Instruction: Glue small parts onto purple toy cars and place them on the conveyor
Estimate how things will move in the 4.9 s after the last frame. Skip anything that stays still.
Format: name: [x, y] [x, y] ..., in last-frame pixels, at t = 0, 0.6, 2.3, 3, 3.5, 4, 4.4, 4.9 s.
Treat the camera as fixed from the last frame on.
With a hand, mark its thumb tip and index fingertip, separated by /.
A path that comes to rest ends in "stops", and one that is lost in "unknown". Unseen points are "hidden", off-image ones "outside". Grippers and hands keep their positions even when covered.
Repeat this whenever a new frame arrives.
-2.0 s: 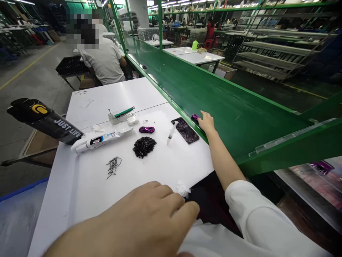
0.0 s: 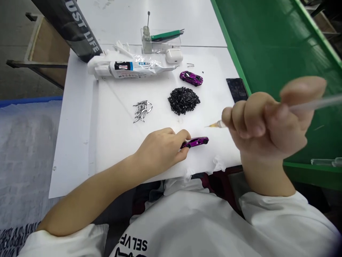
glue syringe: [283, 112] [259, 138] hidden hidden [261, 139] [238, 94] [242, 92] [242, 92]
right hand: [271, 108]/[274, 119] [317, 126]/[252, 152] unknown

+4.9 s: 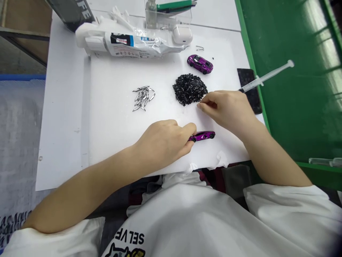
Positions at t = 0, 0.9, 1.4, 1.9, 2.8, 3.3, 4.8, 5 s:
purple toy car: [201, 136] [202, 136] [202, 136] [203, 136] [201, 143] stops
white wiping cloth: [184, 176] [184, 176] [184, 176] [184, 176] [184, 176] [184, 176] [187, 187] [186, 185]
tiny black plastic part: [198, 104] [207, 114] [199, 141] [196, 141] hidden hidden hidden hidden
left hand: [189, 139]/[189, 135] [189, 140]/[189, 135] [190, 139]/[187, 136] [191, 139]/[187, 136] [189, 148]/[191, 142] [188, 221]/[178, 214] [202, 194]/[190, 192] [202, 193]/[190, 190]
right hand: [203, 103]/[204, 107] [209, 113]/[207, 116] [199, 140]/[202, 140] [199, 140]/[201, 141] [209, 113]/[203, 115] [152, 96]/[160, 96] [198, 189]/[195, 190] [201, 186]/[199, 189]

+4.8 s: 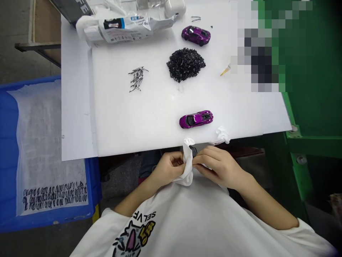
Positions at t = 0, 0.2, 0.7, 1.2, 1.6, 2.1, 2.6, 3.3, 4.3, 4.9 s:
purple toy car: [196, 119] [196, 119] [196, 119] [196, 119] [195, 119] [195, 113] [199, 112] [198, 115] [193, 119] outside
white wiping cloth: [186, 164] [185, 163] [187, 161] [181, 155] [180, 152] stops
thin black and silver trim piece: hidden hidden hidden [221, 132] [208, 108] [200, 104] [195, 104] hidden hidden hidden
left hand: [198, 167]/[188, 167] [198, 166]/[188, 164] [193, 167]/[188, 164] [170, 157]/[175, 159] [186, 123]/[192, 112] [192, 110]/[196, 107] [184, 111]/[187, 111] [186, 117]/[195, 118] [183, 124]/[187, 113] unknown
right hand: [195, 162]/[191, 164] [197, 160]/[195, 162] [196, 161]/[194, 162] [228, 132]/[231, 135] [216, 107]/[214, 106] [207, 104]/[205, 104] [214, 99]/[205, 100] [215, 103]/[204, 105] [211, 110]/[201, 106] outside

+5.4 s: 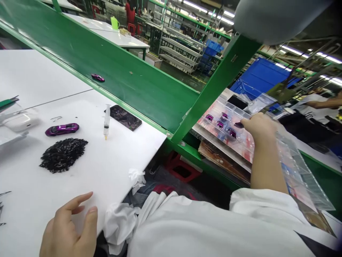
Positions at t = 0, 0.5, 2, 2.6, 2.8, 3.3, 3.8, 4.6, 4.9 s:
purple toy car: [98, 78] [98, 78] hidden [101, 199] [102, 196] [103, 195] [102, 191] stops
glue syringe: [107, 121] [107, 121] [107, 121] [107, 121] [107, 121] [71, 145] [88, 174] [93, 173] [94, 172]

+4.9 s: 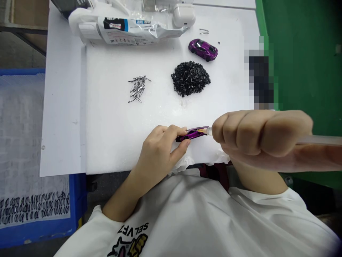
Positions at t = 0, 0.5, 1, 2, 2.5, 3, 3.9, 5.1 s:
glue syringe: [273, 136] [275, 140] [277, 145] [274, 142] [265, 75] stops
tiny black plastic part: hidden hidden hidden hidden hidden [201, 91] [202, 112] [192, 141]

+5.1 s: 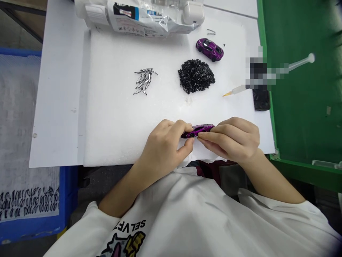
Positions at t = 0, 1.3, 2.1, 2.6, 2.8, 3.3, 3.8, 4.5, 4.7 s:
white wiping cloth: [187, 161] [187, 161] [176, 168] [180, 180] [185, 178] [186, 173] stops
thin black and silver trim piece: hidden hidden hidden [190, 185] [196, 183] [217, 177] [244, 170] [203, 129] [206, 128]
left hand: [189, 138]/[192, 133] [185, 150]/[200, 141] [173, 178]/[164, 182] [189, 191]/[189, 180] [195, 191]/[190, 179] [197, 182]/[192, 176] [177, 181]/[178, 183] [192, 140]/[195, 124] [201, 131]/[204, 127]
right hand: [199, 135]/[201, 138] [185, 94]/[177, 95] [202, 108]/[208, 111] [197, 186]/[193, 189] [198, 183]/[192, 186] [195, 178]/[195, 179] [246, 170]/[254, 173] [217, 126]/[214, 127] [216, 125]/[215, 126]

